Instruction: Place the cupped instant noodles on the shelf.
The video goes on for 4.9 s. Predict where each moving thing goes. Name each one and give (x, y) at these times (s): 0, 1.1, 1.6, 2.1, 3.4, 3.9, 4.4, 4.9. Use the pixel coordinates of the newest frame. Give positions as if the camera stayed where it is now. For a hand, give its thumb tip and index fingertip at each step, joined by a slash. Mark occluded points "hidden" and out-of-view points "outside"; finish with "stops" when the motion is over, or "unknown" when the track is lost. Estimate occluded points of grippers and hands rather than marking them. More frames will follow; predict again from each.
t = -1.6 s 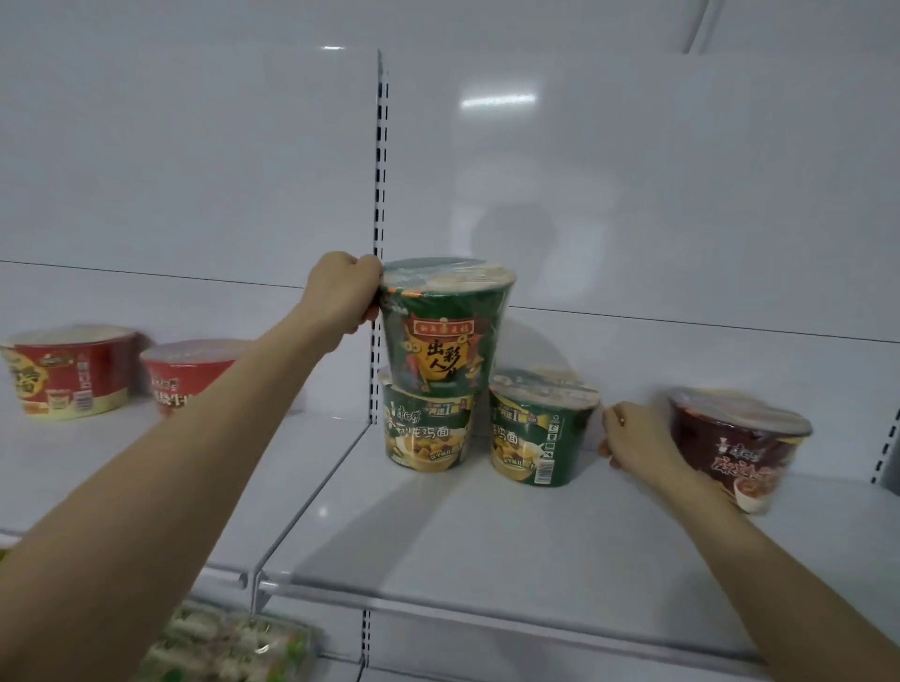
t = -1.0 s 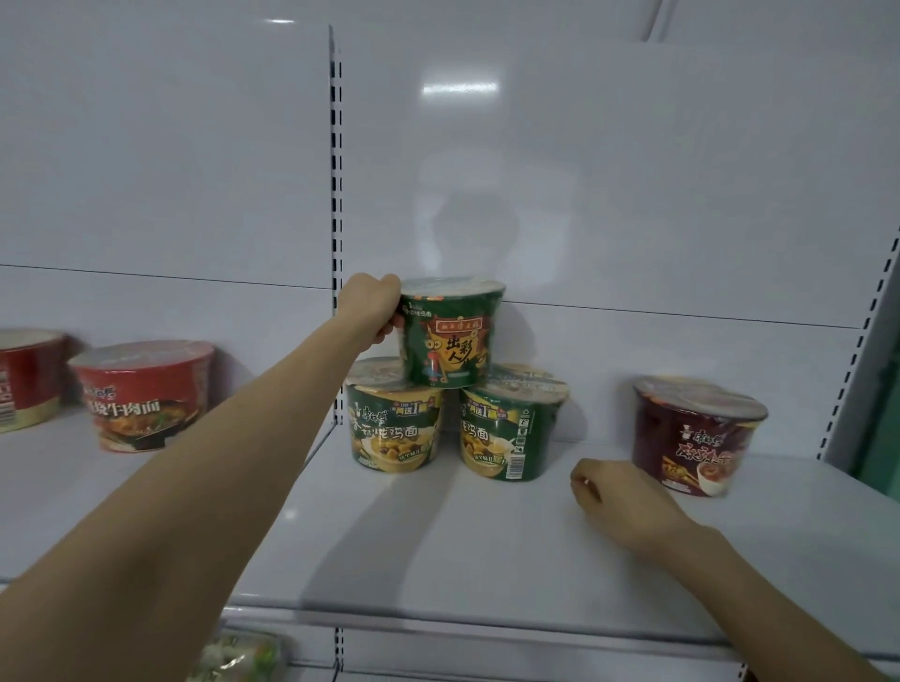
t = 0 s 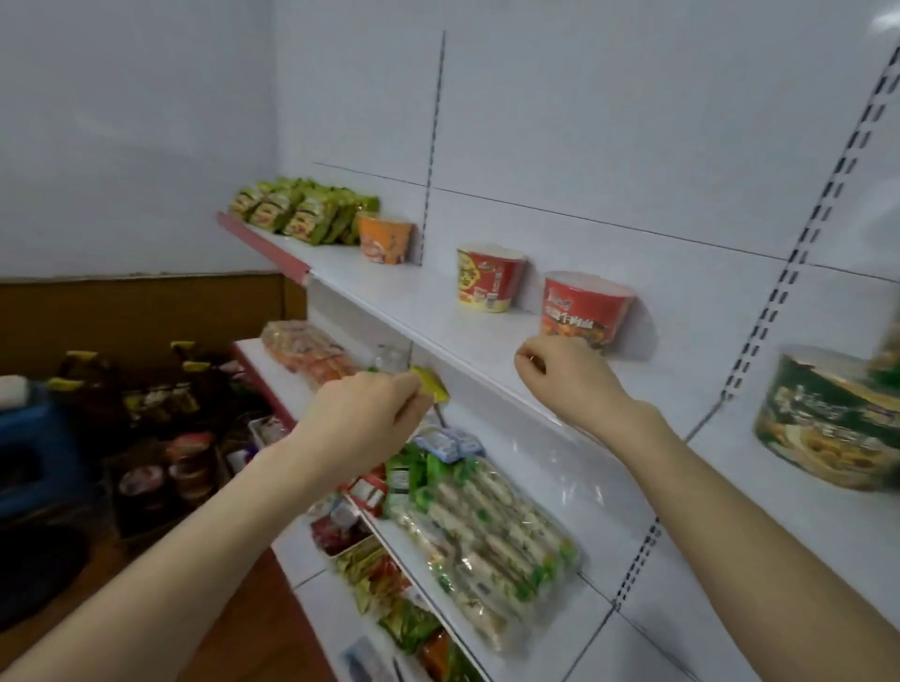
maroon instant noodle cup: (142, 484) (142, 484) (142, 484) (142, 484) (152, 472) (131, 450) (108, 351) (94, 308)
maroon instant noodle cup: hidden hidden hidden hidden (158, 519) (163, 492) (162, 391) (154, 347)
left hand: (438, 386)/(404, 405) (5, 369)/outside (54, 369)/(39, 376) (116, 447)/(110, 449) (132, 459)/(129, 464) (113, 436)/(102, 447) (90, 335)/(77, 348) (83, 281)/(75, 296)
right hand: (523, 351)/(523, 371) (90, 323)/(102, 335) (137, 352)/(144, 361) (170, 450)/(174, 455) (175, 503)/(179, 511) (183, 476)/(190, 480) (183, 379)/(186, 388) (172, 333)/(171, 347)

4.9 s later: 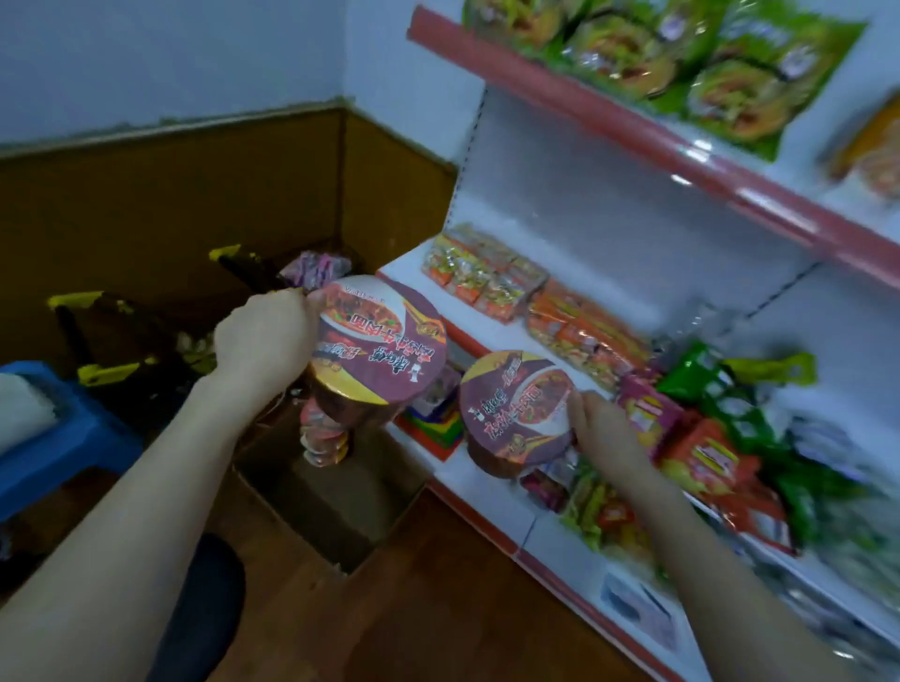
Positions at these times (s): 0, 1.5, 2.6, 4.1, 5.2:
maroon instant noodle cup: (374, 349) outside outside outside outside
maroon instant noodle cup: (516, 411) outside hidden outside outside
left hand: (318, 282)/(293, 316) outside unknown

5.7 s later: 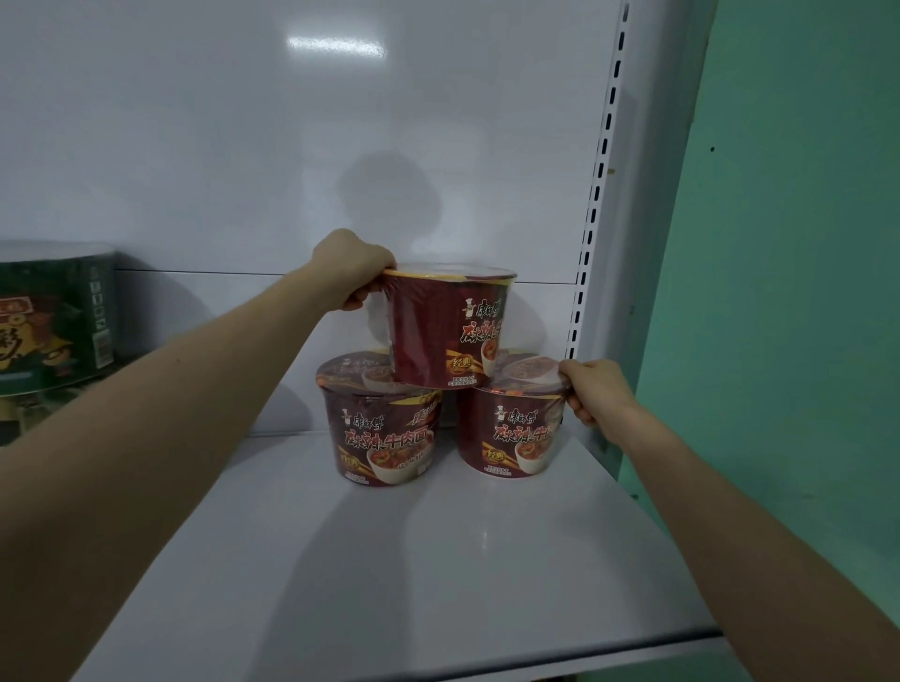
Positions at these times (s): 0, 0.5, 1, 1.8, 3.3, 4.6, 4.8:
maroon instant noodle cup: (447, 325) (422, 323) stops
left hand: (383, 271)/(376, 278) (391, 341)/(332, 389) unknown
right hand: (564, 367)/(564, 390) (563, 317)/(560, 344) outside unknown

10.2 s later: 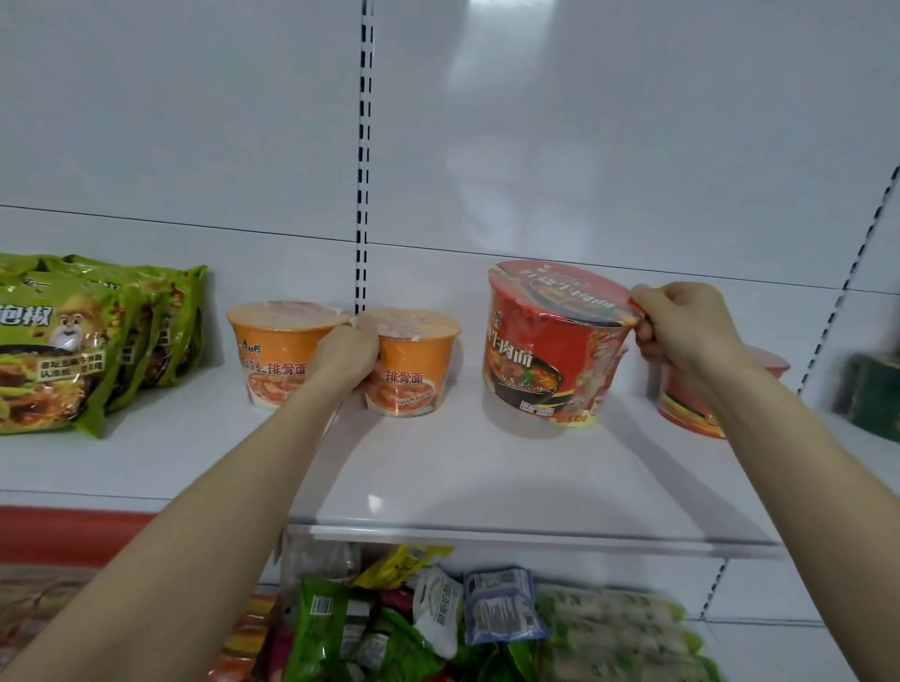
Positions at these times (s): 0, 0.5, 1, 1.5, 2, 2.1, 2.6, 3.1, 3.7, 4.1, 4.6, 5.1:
red instant noodle cup: (557, 337) (701, 334) outside outside outside outside (872, 404) (881, 406) (880, 405) (860, 400) (843, 399) outside
left hand: (360, 308)/(376, 356) (620, 496)/(569, 487) (793, 511)/(718, 495) (822, 516)/(753, 484) (839, 518)/(754, 480) (824, 516)/(756, 476) (874, 528)/(751, 471) (869, 523)/(755, 470) (814, 513)/(749, 477) (817, 515)/(746, 485) (814, 513)/(745, 482) (844, 540)/(769, 518)
right hand: (637, 296)/(645, 318) (803, 302)/(827, 322) outside outside outside outside (873, 385)/(853, 367) (862, 380)/(853, 367) (872, 361)/(848, 350) (857, 379)/(855, 366) (854, 381)/(850, 367) (783, 392)/(764, 405)

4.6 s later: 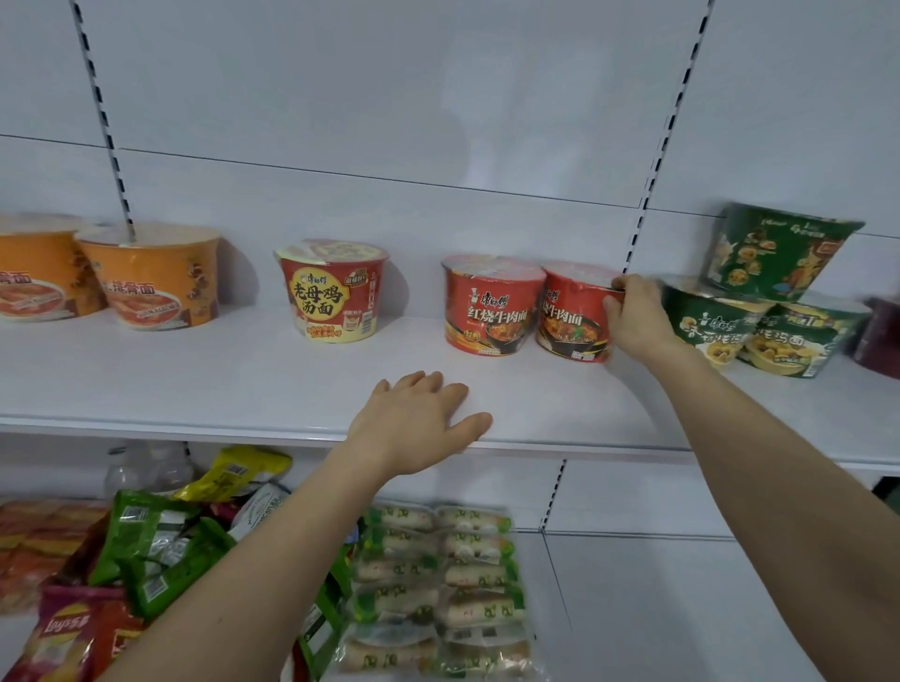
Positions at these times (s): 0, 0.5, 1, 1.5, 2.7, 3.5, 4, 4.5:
left hand: (484, 413)/(462, 390) (437, 426)/(414, 413) outside unknown
right hand: (607, 297)/(618, 284) (443, 292)/(443, 308) outside unknown

